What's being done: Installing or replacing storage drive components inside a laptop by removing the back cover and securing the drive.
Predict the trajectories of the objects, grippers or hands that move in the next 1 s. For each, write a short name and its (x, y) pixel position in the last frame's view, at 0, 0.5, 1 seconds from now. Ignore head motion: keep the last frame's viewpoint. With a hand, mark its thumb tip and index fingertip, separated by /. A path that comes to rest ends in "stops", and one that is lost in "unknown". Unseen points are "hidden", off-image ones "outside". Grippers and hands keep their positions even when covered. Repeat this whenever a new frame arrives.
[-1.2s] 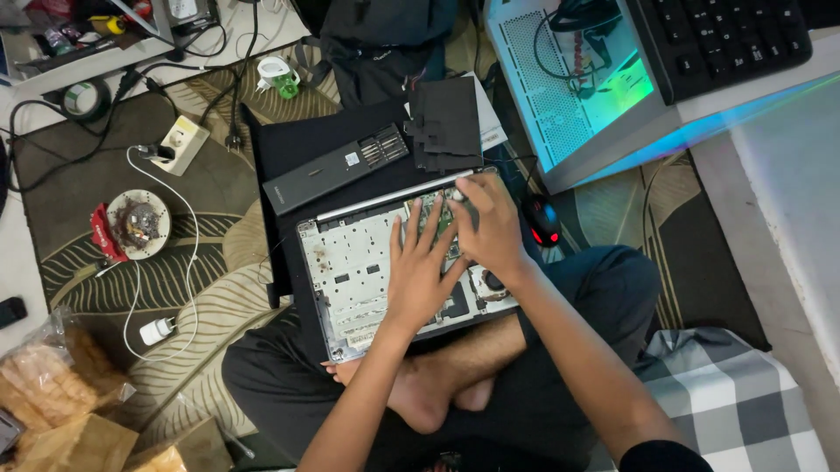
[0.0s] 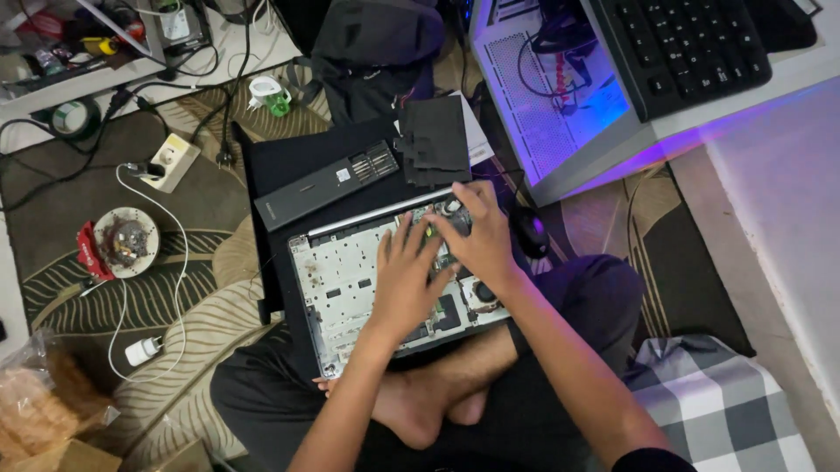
small black laptop speaker module with wire: (455, 206) (485, 182) (490, 177)
left hand: (458, 266)/(445, 236) (444, 224)/(437, 223) (445, 223)/(440, 225)
right hand: (437, 215)/(459, 180) (464, 195)/(508, 153) (466, 193)/(513, 149)

